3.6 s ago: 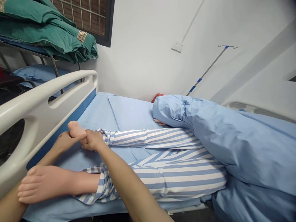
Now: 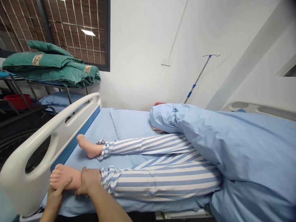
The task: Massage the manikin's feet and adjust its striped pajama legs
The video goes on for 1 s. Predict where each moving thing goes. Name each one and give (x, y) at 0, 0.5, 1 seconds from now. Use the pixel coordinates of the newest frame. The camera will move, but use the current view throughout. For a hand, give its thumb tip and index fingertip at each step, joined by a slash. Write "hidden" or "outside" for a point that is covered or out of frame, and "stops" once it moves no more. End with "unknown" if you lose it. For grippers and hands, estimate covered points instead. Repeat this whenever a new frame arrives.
right hand: (67, 187)/(60, 179) (74, 193)/(83, 175) (77, 192)/(84, 173)

